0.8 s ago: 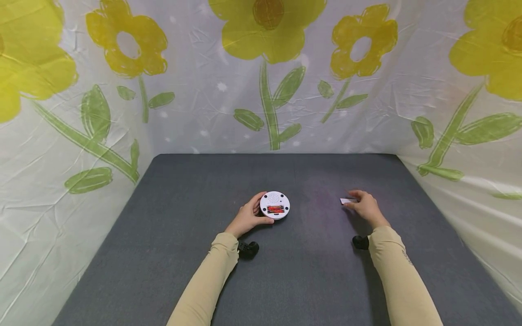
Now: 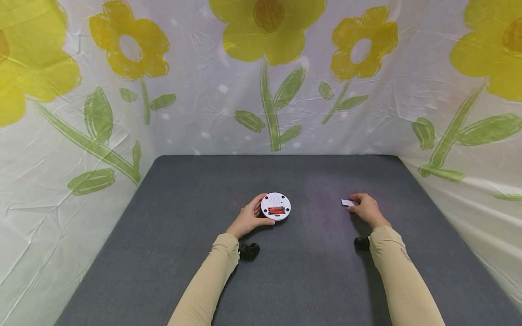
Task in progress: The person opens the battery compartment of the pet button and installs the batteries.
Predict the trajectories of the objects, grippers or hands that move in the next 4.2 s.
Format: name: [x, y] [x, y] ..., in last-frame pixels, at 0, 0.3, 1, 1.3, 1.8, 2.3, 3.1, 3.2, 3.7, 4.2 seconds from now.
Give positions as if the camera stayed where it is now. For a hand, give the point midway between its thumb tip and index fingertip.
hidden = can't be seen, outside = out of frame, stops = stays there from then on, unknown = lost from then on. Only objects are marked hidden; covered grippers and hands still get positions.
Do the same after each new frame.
small white battery cover: [348, 203] [348, 203] [348, 202] [342, 200] [330, 202] [315, 204] [296, 203] [293, 203] [283, 207] [275, 210]
right hand: [344, 204] [343, 206] [342, 205] [337, 202] [325, 203] [310, 206] [291, 206] [288, 206] [279, 209] [272, 213]

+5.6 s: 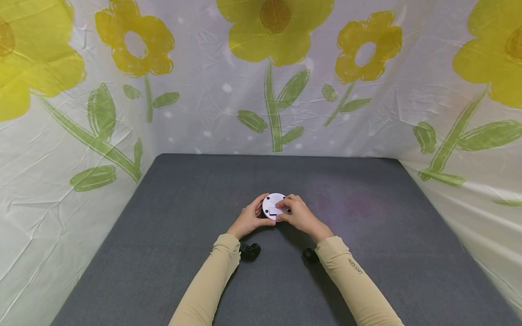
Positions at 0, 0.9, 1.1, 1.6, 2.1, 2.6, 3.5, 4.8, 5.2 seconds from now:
left hand: [268, 207] [267, 207] [267, 207] [267, 207] [268, 207] [268, 208] [267, 208] [269, 201] [270, 196]
right hand: [272, 213] [273, 216] [273, 215] [277, 203] [278, 203] [278, 205] [279, 203] [285, 197] [286, 193]

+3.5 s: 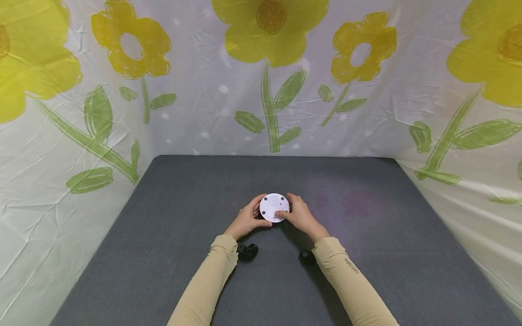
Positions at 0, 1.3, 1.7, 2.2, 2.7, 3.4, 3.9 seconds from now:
round white pet button with blue top: [274, 207] [277, 201] [278, 199] [279, 193] [280, 193] [280, 195] [279, 202]
left hand: [265, 208] [266, 202] [268, 196] [266, 191] [269, 195] [270, 196] [270, 202]
right hand: [277, 203] [282, 197] [283, 193] [286, 188] [287, 187] [283, 195] [281, 201]

